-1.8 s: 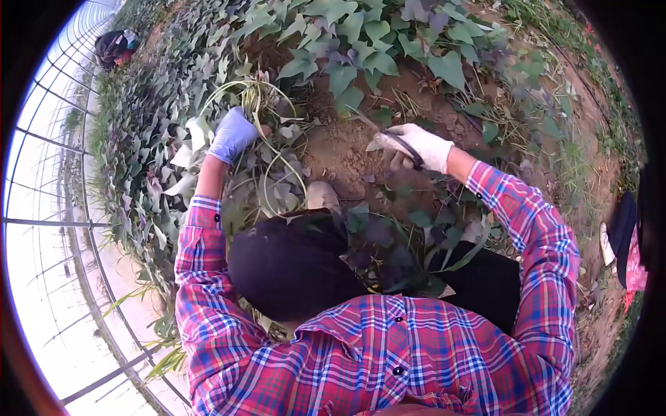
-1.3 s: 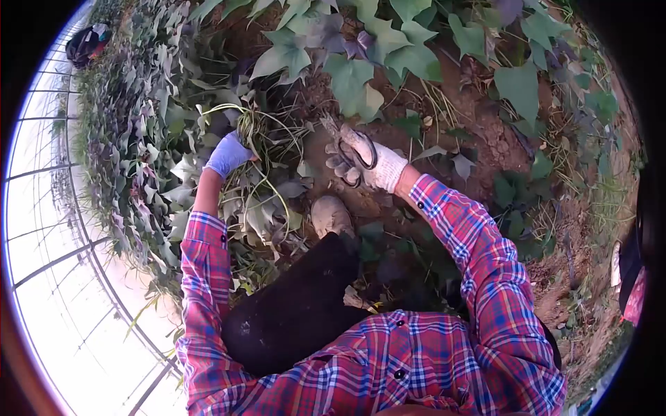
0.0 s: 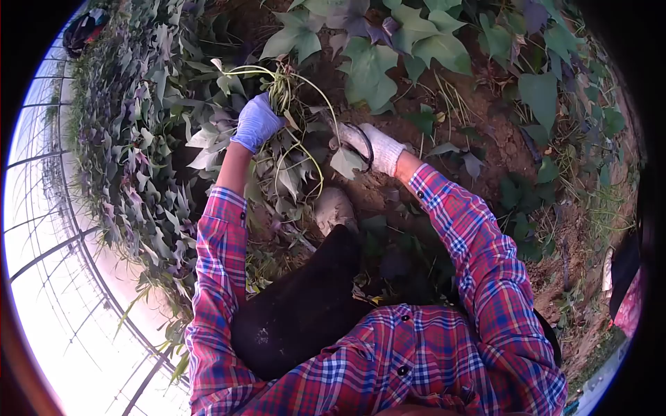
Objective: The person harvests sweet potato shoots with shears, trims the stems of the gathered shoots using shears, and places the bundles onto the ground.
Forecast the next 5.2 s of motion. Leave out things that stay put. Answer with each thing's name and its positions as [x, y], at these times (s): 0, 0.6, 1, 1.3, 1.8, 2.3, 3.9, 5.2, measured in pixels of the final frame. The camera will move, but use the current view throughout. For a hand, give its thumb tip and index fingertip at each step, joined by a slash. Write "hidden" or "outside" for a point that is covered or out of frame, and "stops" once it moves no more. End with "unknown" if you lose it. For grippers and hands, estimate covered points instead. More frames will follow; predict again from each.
dark metal shears: [346, 144] [349, 137] [348, 140] [344, 145] [382, 179] [470, 260] hidden hidden
bundle of sweet potato shoots: [277, 112] [296, 92] [290, 98] [283, 99] [199, 169] [357, 227] [357, 395] [535, 369]
left hand: [285, 119]/[274, 101] [294, 103]/[299, 81] [292, 103]/[295, 82] [292, 110]/[293, 87] [180, 165]/[175, 150] [298, 226]/[326, 164] outside unknown
right hand: [337, 132]/[336, 143] [357, 114]/[322, 139] [352, 119]/[332, 134] [342, 124]/[331, 140] [367, 167]/[375, 175] [486, 365]/[566, 384] [572, 369]/[597, 318] unknown

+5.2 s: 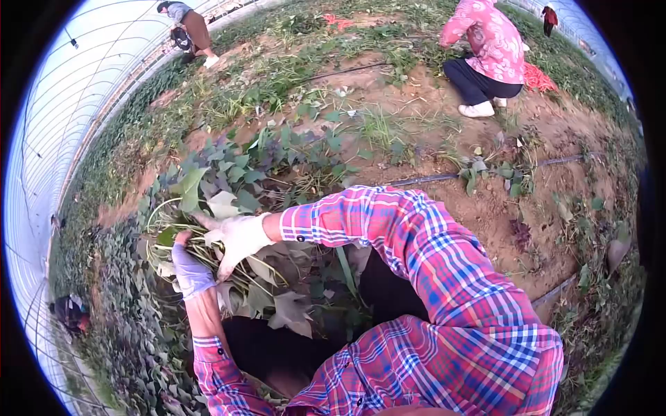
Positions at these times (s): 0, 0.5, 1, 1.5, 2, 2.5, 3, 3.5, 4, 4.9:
bundle of sweet potato shoots: [224, 250] [257, 176] [428, 159] [424, 176] [424, 169] [420, 173] stops
left hand: [185, 229]/[197, 220] [231, 212]/[217, 193] [211, 234]/[220, 249] [181, 258]/[177, 258] [208, 333]/[220, 326] [211, 341]/[210, 335] [123, 383]/[99, 363] unknown
right hand: [232, 278]/[200, 222] [268, 189]/[255, 142] [427, 150]/[432, 133] [417, 191]/[430, 165] [412, 187]/[417, 172] [394, 236]/[380, 225] [398, 89]/[372, 69] [397, 76]/[371, 54] [402, 118]/[378, 96] [343, 145]/[307, 100]

